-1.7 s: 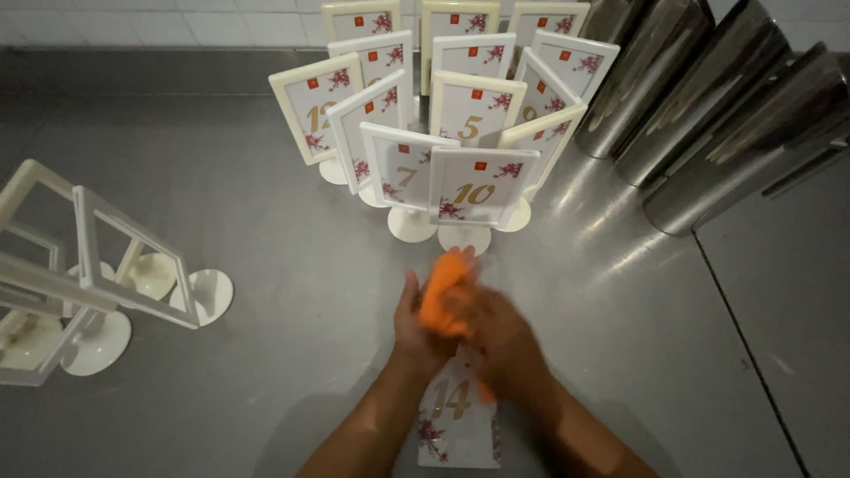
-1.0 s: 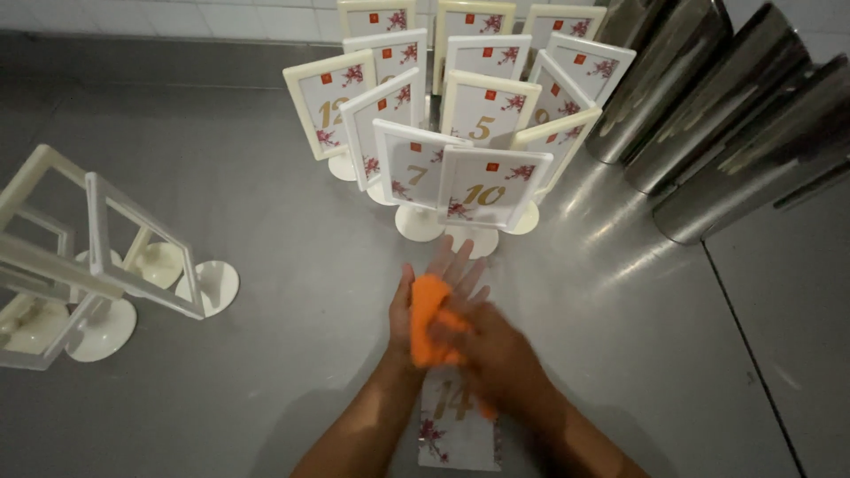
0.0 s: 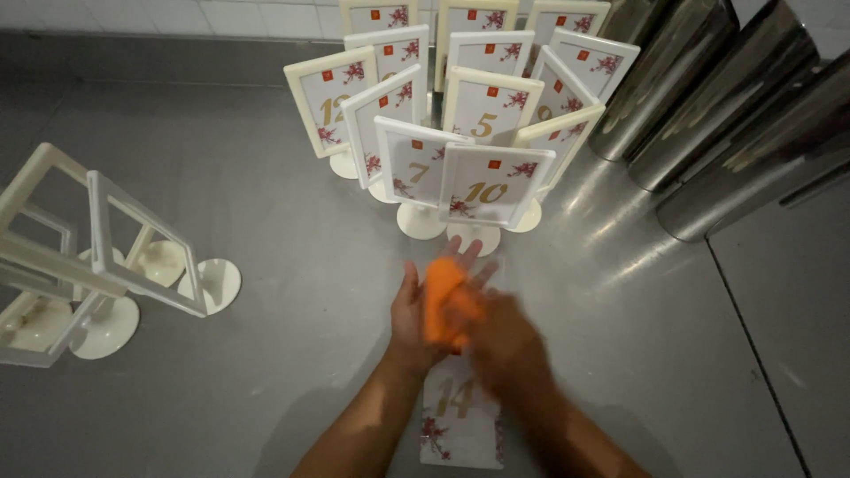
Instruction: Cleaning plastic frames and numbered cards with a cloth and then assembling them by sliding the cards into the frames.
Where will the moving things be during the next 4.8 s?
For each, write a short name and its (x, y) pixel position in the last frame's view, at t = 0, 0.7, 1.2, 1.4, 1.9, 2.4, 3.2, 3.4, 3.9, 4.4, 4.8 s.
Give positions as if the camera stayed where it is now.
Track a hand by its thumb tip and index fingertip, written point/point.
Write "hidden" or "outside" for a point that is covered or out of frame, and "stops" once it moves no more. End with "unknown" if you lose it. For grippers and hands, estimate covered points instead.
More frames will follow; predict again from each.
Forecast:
orange cloth: (449, 305) (500, 264) (510, 261) (465, 289) (451, 295) (434, 316) (478, 279) (424, 326) (438, 312) (469, 286) (455, 290)
clear plastic sheet: (454, 303) (473, 306) (474, 305) (471, 303) (462, 298) (454, 299) (442, 289) (431, 288) (445, 297) (468, 305) (462, 303)
left hand: (405, 260)/(460, 238) (432, 269)/(487, 252) (436, 271)/(492, 263) (455, 279)/(481, 257) (418, 265)/(477, 248) (408, 261)/(461, 239) (393, 255)/(448, 232) (381, 251)/(437, 224) (400, 257)/(453, 232) (420, 269)/(486, 260) (421, 263)/(483, 250)
right hand: (468, 329)/(449, 306) (505, 303)/(500, 258) (520, 304)/(512, 260) (480, 323)/(465, 294) (472, 333)/(450, 297) (461, 362)/(433, 327) (491, 316)/(468, 288) (451, 372)/(423, 341) (470, 346)/(440, 322) (485, 320)/(467, 295) (473, 334)/(449, 297)

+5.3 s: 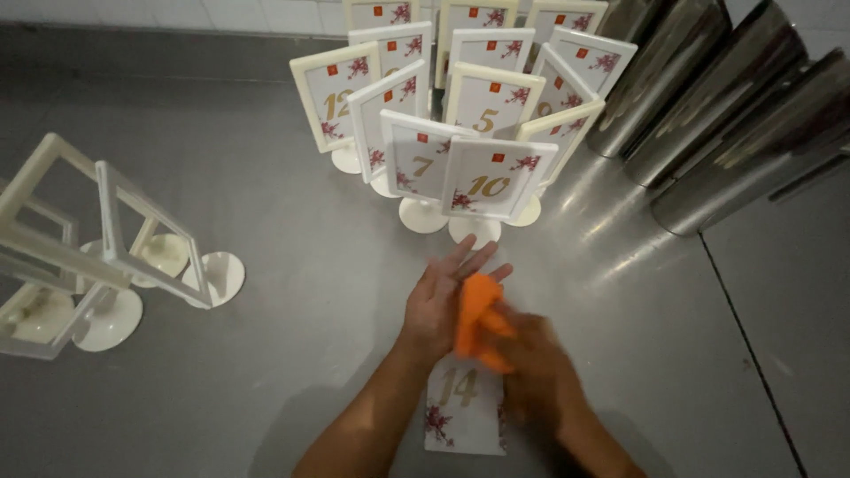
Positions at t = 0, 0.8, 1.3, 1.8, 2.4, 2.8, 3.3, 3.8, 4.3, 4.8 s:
orange cloth: (482, 321) (589, 335) (589, 335) (577, 307) (519, 289) (503, 273) (526, 265) (499, 275) (496, 278) (488, 283)
clear plastic sheet: (467, 292) (489, 303) (482, 305) (473, 302) (481, 306) (480, 306) (486, 304) (477, 304) (468, 295) (459, 291)
left hand: (437, 263)/(472, 238) (473, 275)/(495, 256) (428, 266)/(500, 254) (429, 260)/(490, 245) (441, 269)/(491, 247) (436, 265)/(496, 251) (440, 271)/(494, 264) (444, 262)/(501, 255) (429, 259)/(485, 244) (416, 255)/(470, 237)
right hand: (503, 376)/(484, 329) (517, 345)/(530, 333) (474, 368)/(472, 336) (539, 352)/(559, 297) (524, 302)/(539, 261) (513, 304)/(505, 266) (529, 293)/(528, 253) (509, 318)/(505, 273) (500, 321)/(499, 272) (500, 316)/(490, 281)

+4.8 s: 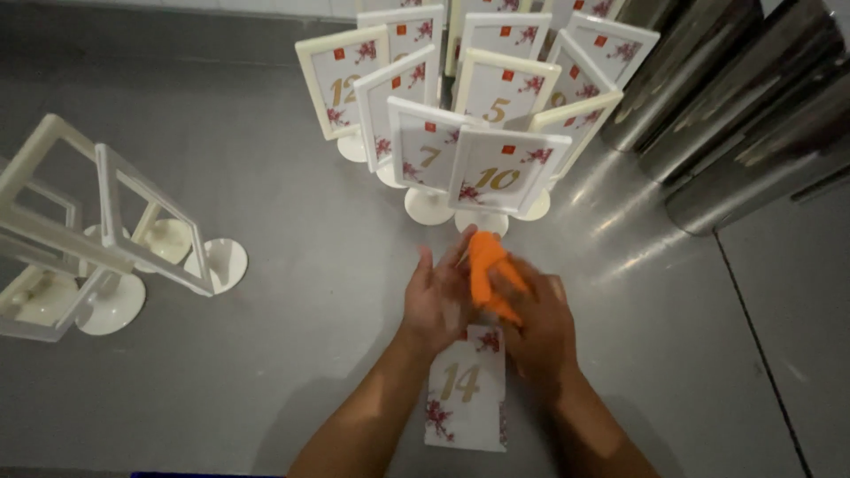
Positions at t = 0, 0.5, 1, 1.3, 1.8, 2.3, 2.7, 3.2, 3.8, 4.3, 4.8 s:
orange cloth: (494, 276) (505, 272) (497, 275) (461, 304) (494, 276) (535, 262) (515, 265) (517, 264) (547, 302) (587, 350) (587, 350)
clear plastic sheet: (464, 283) (465, 283) (459, 281) (459, 283) (470, 285) (491, 292) (492, 293) (480, 287) (447, 279) (551, 339) (552, 343)
left hand: (420, 245)/(476, 228) (423, 246)/(475, 226) (417, 241)/(471, 224) (412, 241)/(466, 222) (432, 248)/(490, 239) (448, 255)/(508, 255) (456, 258)/(513, 262) (443, 248)/(498, 239) (433, 250)/(457, 219) (489, 309)/(528, 282) (514, 346)/(524, 297)
right hand: (504, 310)/(495, 274) (516, 311)/(505, 269) (507, 314)/(497, 276) (473, 341)/(458, 304) (505, 316)/(498, 276) (535, 298)/(535, 256) (519, 296)/(519, 258) (517, 307)/(509, 267) (550, 340)/(545, 295) (565, 320)/(611, 261) (569, 324)/(621, 281)

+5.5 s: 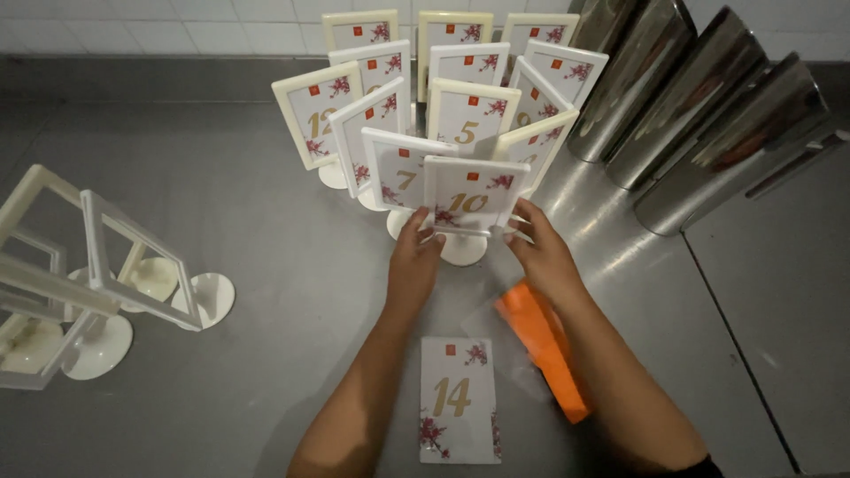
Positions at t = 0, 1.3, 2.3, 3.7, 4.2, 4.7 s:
clear plastic sheet: (526, 348) (526, 348) (526, 348) (527, 313) (587, 240) (550, 210)
white plastic frame stand: (473, 198) (476, 254) (480, 253) (451, 241) (448, 253) (450, 269)
number 10 card: (471, 199) (476, 251) (480, 249) (463, 213) (466, 230) (468, 251)
left hand: (441, 235)/(428, 207) (433, 259)/(439, 249) (434, 259)/(435, 257) (417, 254)/(420, 253) (413, 259)/(418, 262) (412, 272)/(416, 276)
right hand: (506, 239)/(515, 199) (496, 266)/(487, 249) (487, 276)/(483, 257) (555, 327)/(574, 306) (634, 236)/(661, 223) (603, 200)/(625, 185)

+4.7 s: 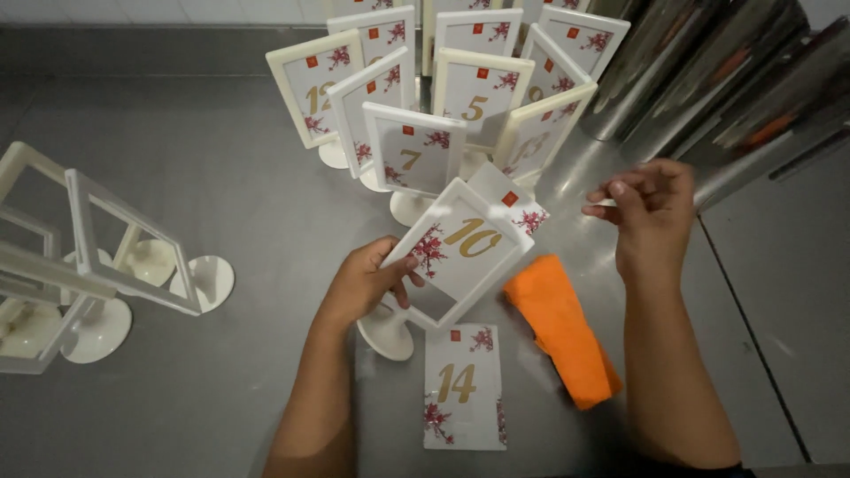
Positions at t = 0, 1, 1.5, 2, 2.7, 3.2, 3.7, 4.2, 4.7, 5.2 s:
clear plastic sheet: (563, 194) (546, 202) (541, 191) (539, 193) (545, 197) (551, 194) (546, 201) (543, 203) (552, 191) (563, 186)
white plastic frame stand: (456, 255) (460, 265) (461, 257) (461, 260) (469, 262) (470, 263) (481, 268) (476, 269) (481, 266) (484, 267)
number 10 card: (474, 236) (479, 249) (476, 240) (477, 242) (486, 245) (487, 247) (498, 253) (537, 216) (542, 208) (546, 211)
left hand: (415, 258)/(420, 262) (417, 259)/(424, 262) (410, 256)/(418, 261) (412, 257)/(417, 266) (422, 258)/(427, 265) (426, 260)/(429, 268) (429, 263)/(437, 268) stops
right hand: (618, 183)/(643, 167) (593, 185)/(600, 164) (583, 185)/(581, 185) (580, 191)/(577, 191) (580, 199)/(577, 197) (592, 194)/(587, 201) (590, 195)/(584, 197) (584, 201)/(583, 196) (574, 208)/(597, 181) (635, 184)/(662, 177)

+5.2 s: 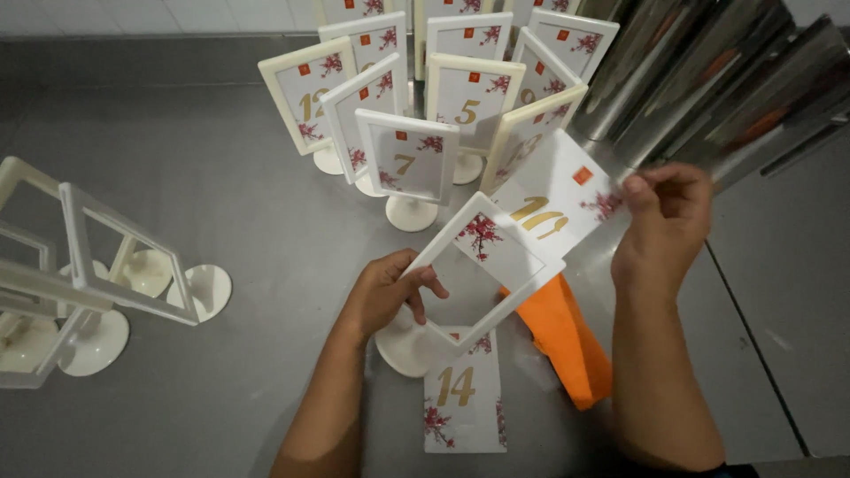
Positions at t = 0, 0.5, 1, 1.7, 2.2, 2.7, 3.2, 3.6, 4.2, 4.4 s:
clear plastic sheet: (555, 189) (549, 192) (548, 199) (554, 195) (552, 195) (542, 193) (534, 168) (502, 167) (491, 199) (483, 228)
white plastic frame stand: (479, 271) (479, 268) (477, 273) (480, 270) (479, 268) (482, 261) (493, 230) (480, 230) stops
number 10 card: (539, 214) (536, 212) (538, 221) (535, 222) (533, 219) (531, 212) (531, 179) (497, 186) (484, 215) (482, 228)
left hand: (429, 266)/(435, 276) (427, 266)/(435, 275) (428, 270)/(434, 276) (430, 268)/(434, 279) (427, 265)/(433, 277) (427, 264)/(437, 269) (441, 246)/(451, 239) (456, 215)/(456, 202) (455, 231)/(458, 221) (455, 244)/(455, 234)
right hand: (626, 185)/(652, 177) (586, 204)/(604, 200) (595, 208)/(592, 209) (626, 177)/(636, 131) (632, 176)/(634, 144) (586, 185)/(587, 181) (526, 207)/(525, 189) (500, 212)/(503, 203) (492, 233)/(492, 220) (490, 244)/(487, 233)

